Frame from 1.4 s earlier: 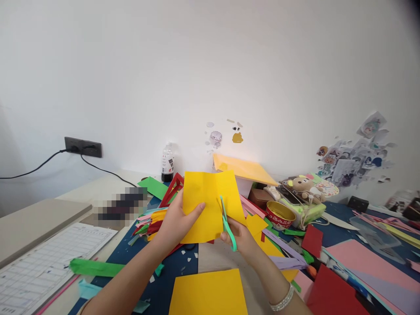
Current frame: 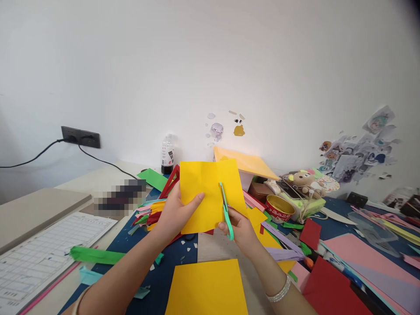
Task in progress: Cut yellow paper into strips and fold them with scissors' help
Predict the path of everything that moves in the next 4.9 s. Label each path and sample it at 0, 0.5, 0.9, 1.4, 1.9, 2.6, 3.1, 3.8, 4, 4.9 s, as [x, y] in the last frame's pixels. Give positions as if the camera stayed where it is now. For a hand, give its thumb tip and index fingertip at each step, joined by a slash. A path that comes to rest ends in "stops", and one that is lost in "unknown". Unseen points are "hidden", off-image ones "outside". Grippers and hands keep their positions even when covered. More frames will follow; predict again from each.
mint green scissors: [227, 214] [228, 213] [230, 212] [231, 211] [231, 211] [234, 209] [235, 207] [235, 206] [233, 209] [239, 205]
yellow paper sheet: [207, 196] [209, 197] [212, 201] [214, 202] [214, 203] [215, 206] [217, 208] [217, 218] [215, 222] [206, 207]
left hand: [204, 191]/[196, 180] [206, 193]/[198, 181] [208, 195]/[201, 184] [211, 197]/[203, 187] [211, 198]/[203, 186] [213, 201]/[205, 190] [216, 202]/[208, 193] [220, 210]/[213, 203] [219, 213]/[215, 207] [209, 199]/[202, 192]
right hand: [216, 223]/[214, 207] [218, 221]/[213, 206] [223, 220]/[214, 208] [225, 219]/[217, 208] [224, 217]/[217, 208] [227, 215]/[219, 205] [227, 212]/[220, 205] [231, 204]/[222, 209] [227, 207]/[221, 213] [232, 205]/[231, 203]

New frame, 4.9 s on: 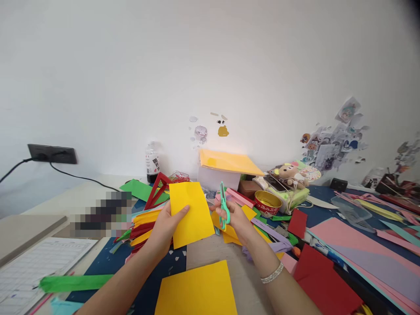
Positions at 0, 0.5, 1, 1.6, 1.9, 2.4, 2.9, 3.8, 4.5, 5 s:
mint green scissors: [224, 207] [228, 202] [235, 197] [217, 212] [228, 204] [203, 229] [205, 227] stops
yellow paper sheet: [191, 214] [204, 195] [206, 217] [194, 218] [208, 196] [184, 178] [199, 187] stops
left hand: [193, 204]/[187, 198] [203, 214]/[200, 210] [179, 206]/[190, 203] [177, 200]/[182, 188] [199, 212]/[200, 224] [182, 198]/[178, 219] [193, 208]/[188, 232] stops
right hand: [216, 208]/[216, 205] [219, 205]/[222, 196] [234, 194]/[225, 195] [206, 224]/[210, 212] [216, 205]/[220, 198] [194, 243]/[191, 226] [196, 240]/[192, 231] [196, 235]/[200, 232] [196, 239]/[200, 234] [196, 236]/[194, 228]

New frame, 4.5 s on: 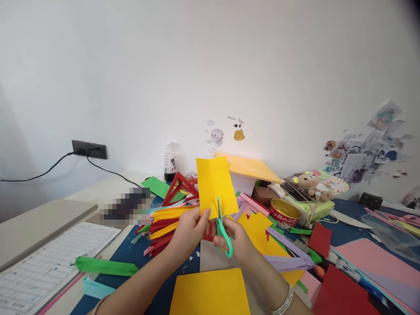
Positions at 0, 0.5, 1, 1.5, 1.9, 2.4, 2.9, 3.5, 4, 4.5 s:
yellow paper sheet: [216, 187] [215, 186] [214, 184] [211, 191] [210, 192] [205, 194] [212, 200] [212, 206] stops
left hand: [211, 208]/[205, 232] [211, 208]/[205, 232] [210, 207]/[205, 228] [208, 203]/[204, 215] [209, 206]/[204, 218] [204, 200]/[205, 204] [211, 206]/[210, 213] [216, 210]/[214, 222] stops
right hand: [214, 240]/[216, 236] [213, 237]/[210, 229] [211, 238]/[209, 227] [208, 242]/[217, 241] [208, 239]/[218, 241] [210, 244]/[218, 242] [215, 240]/[215, 240] [214, 244]/[214, 241] [215, 238]/[214, 237] [211, 237]/[211, 235]

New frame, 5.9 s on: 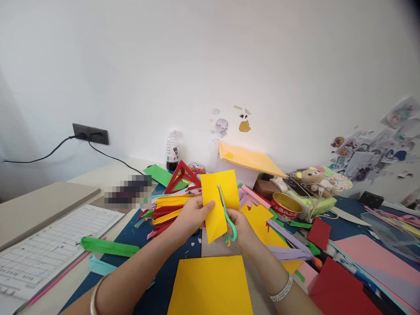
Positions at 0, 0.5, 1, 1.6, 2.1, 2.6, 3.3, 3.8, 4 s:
mint green scissors: [228, 217] [229, 216] [229, 213] [231, 214] [231, 213] [231, 212] [232, 212] [234, 210] [235, 208]
yellow paper sheet: [217, 203] [218, 206] [218, 205] [218, 205] [218, 205] [219, 207] [220, 207] [221, 210] [221, 212]
left hand: [219, 200]/[215, 210] [225, 204]/[219, 212] [225, 206]/[220, 216] [224, 207]/[218, 221] [225, 208]/[217, 223] [227, 211]/[220, 224] [226, 212]/[218, 226] [228, 214]/[227, 228] [226, 213]/[224, 225]
right hand: [219, 225]/[220, 226] [218, 221]/[217, 221] [217, 219]/[219, 220] [219, 220]/[220, 217] [220, 218]/[220, 216] [220, 218]/[219, 214] [222, 218]/[220, 213] [226, 216]/[224, 214] [227, 214]/[223, 210]

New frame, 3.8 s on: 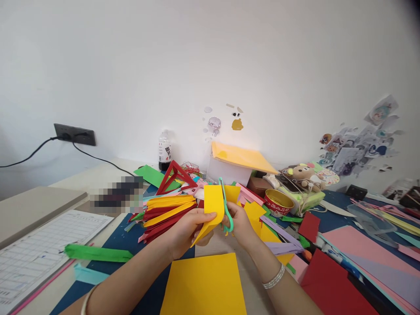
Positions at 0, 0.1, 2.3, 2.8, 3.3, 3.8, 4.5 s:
mint green scissors: [226, 209] [227, 207] [275, 191] [256, 190] [248, 194] [238, 200] [238, 201]
yellow paper sheet: [213, 210] [213, 211] [247, 197] [230, 192] [243, 193] hidden hidden
yellow paper sheet: [203, 285] [203, 285] [203, 285] [203, 285] [203, 285] [209, 267] [217, 259]
left hand: [220, 214]/[219, 227] [218, 213]/[217, 225] [244, 201]/[248, 204] [242, 202]/[239, 196] unknown
right hand: [218, 215]/[216, 213] [219, 213]/[216, 209] [269, 184]/[263, 187] [246, 191]/[247, 185] [236, 197]/[244, 181] [241, 207]/[241, 187] [234, 202]/[238, 197]

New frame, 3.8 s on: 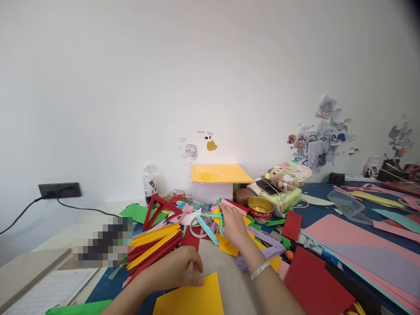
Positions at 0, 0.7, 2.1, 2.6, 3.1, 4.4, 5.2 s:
yellow paper sheet: [194, 297] [200, 286] [188, 228] [186, 233] [182, 236] [194, 235] [191, 238]
left hand: [203, 280]/[203, 275] [206, 269]/[201, 269] [167, 223]/[167, 220] [166, 222]/[167, 214] [168, 222]/[169, 220] [172, 224]/[171, 218] [171, 222]/[169, 228]
right hand: [224, 225]/[221, 206] [213, 222]/[217, 216] [207, 216]/[191, 220] [191, 244]/[191, 221] [198, 235]/[198, 223] [204, 224]/[206, 216] [202, 225]/[205, 218]

